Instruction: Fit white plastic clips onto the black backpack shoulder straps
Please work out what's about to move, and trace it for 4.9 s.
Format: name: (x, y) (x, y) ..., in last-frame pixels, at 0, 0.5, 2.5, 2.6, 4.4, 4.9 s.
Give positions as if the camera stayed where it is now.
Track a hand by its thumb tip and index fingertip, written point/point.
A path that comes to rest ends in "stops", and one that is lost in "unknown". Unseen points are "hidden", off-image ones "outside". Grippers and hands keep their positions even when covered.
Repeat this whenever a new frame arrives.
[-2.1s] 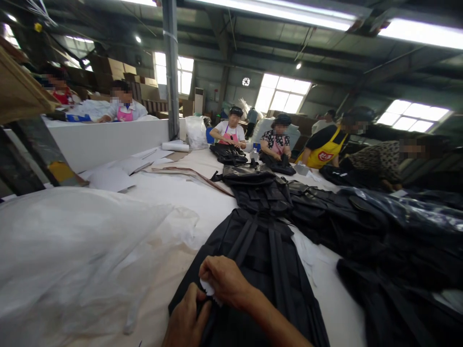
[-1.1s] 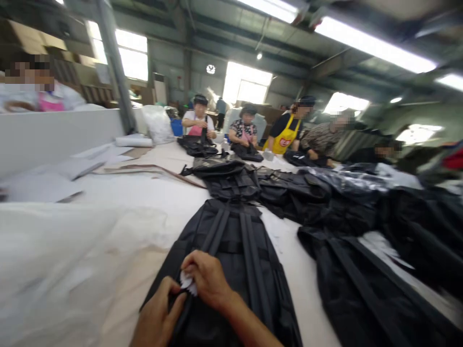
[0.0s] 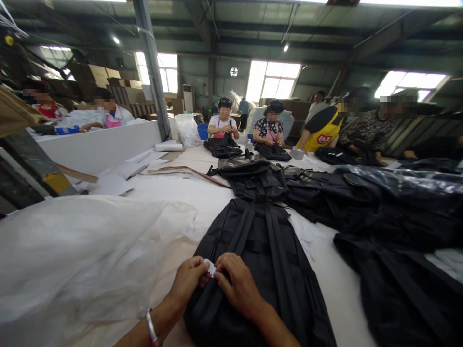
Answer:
white serrated plastic clip: (211, 268) (217, 270) hidden (207, 259) (204, 264) (203, 260)
black backpack with shoulder straps: (255, 270) (255, 270) (255, 270) (255, 270) (255, 270) (262, 281)
right hand: (219, 275)/(218, 274) (232, 277)/(237, 273) unknown

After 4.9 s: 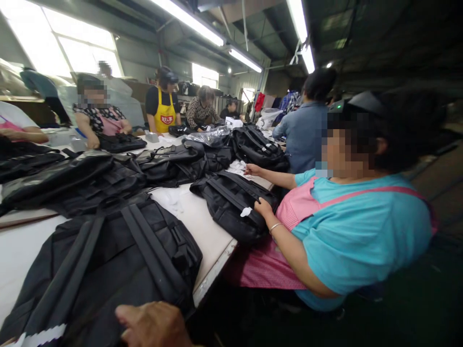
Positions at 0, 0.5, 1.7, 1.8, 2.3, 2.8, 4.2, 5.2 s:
black backpack with shoulder straps: (105, 275) (113, 290) (63, 286) (79, 274) (93, 262) (79, 256) (92, 277) (75, 292)
right hand: (122, 343)/(117, 314) (206, 269)/(204, 259) (155, 250)/(149, 228) (150, 237)/(144, 237) (158, 224)/(160, 229) (150, 232)/(159, 238) unknown

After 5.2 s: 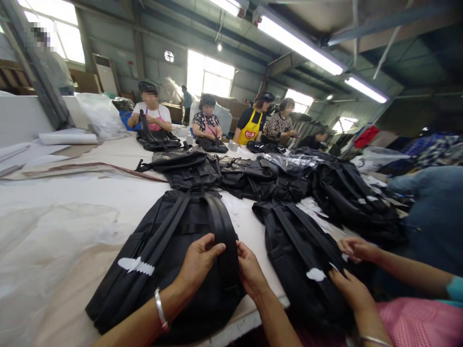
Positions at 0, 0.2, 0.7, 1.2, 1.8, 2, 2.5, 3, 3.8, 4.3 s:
black backpack with shoulder straps: (177, 260) (177, 260) (179, 258) (178, 256) (178, 259) (176, 259) (173, 260) (171, 259) (171, 261) (164, 253)
left hand: (227, 244)/(224, 247) (225, 241)/(219, 243) (212, 221)/(212, 220) (225, 257)/(223, 247) (224, 267)/(222, 269) (223, 269)/(221, 271) (218, 273)/(217, 265) (223, 274)/(225, 264) (225, 269)/(228, 268) (223, 261)/(225, 262)
right hand: (229, 251)/(228, 241) (224, 256)/(222, 248) (227, 251)/(230, 253) (230, 245)/(231, 252) (237, 247)/(226, 252) (227, 259)/(224, 251) (231, 256)/(226, 248) (231, 255)/(228, 247) (233, 256)/(229, 248) (233, 256)/(234, 255)

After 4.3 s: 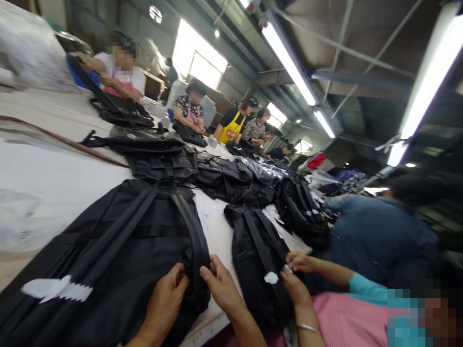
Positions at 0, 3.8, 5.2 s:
black backpack with shoulder straps: (116, 265) (144, 235) (111, 271)
right hand: (204, 269)/(205, 266) (201, 262)/(201, 266) (193, 272)/(194, 275)

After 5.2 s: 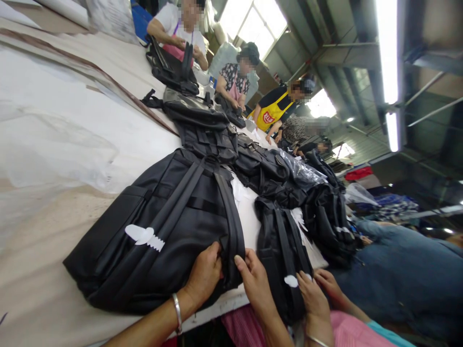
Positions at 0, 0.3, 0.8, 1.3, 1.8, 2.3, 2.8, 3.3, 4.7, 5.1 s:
black backpack with shoulder straps: (166, 231) (170, 232) (175, 239) (192, 239) (200, 240) (199, 238) (196, 239) (199, 240) (213, 237) (211, 232)
left hand: (221, 257)/(222, 260) (223, 261)/(224, 259) (239, 269)/(235, 275) (239, 268)/(232, 268) (239, 257)/(232, 261) (242, 253)/(239, 256) (240, 247)/(236, 258) (243, 256)/(234, 258) (226, 249)/(229, 249) (223, 247)/(224, 246)
right hand: (238, 257)/(236, 258) (243, 254)/(239, 253) (245, 259)/(240, 256) (237, 261)/(239, 259) (247, 261)/(244, 256) (239, 262)/(241, 258) (233, 264)/(238, 258) (229, 268)/(241, 253) (221, 292)/(238, 262) (240, 276)/(232, 267)

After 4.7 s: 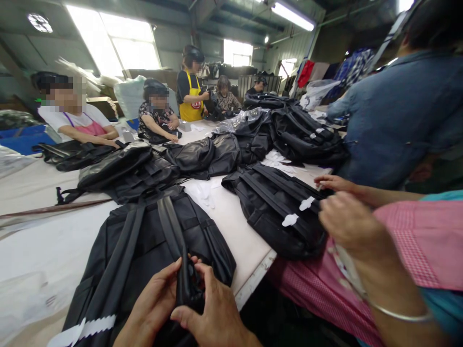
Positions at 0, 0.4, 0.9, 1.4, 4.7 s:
black backpack with shoulder straps: (148, 272) (149, 268) (150, 267) (146, 268) (132, 289)
left hand: (186, 262)/(193, 259) (184, 263)/(193, 258) (186, 263)/(195, 257) (187, 262)/(194, 257) (184, 251)/(195, 252)
right hand: (179, 315)/(194, 267) (198, 280)/(195, 275) (197, 283)/(194, 267) (204, 283)/(199, 263) (204, 247)/(209, 252)

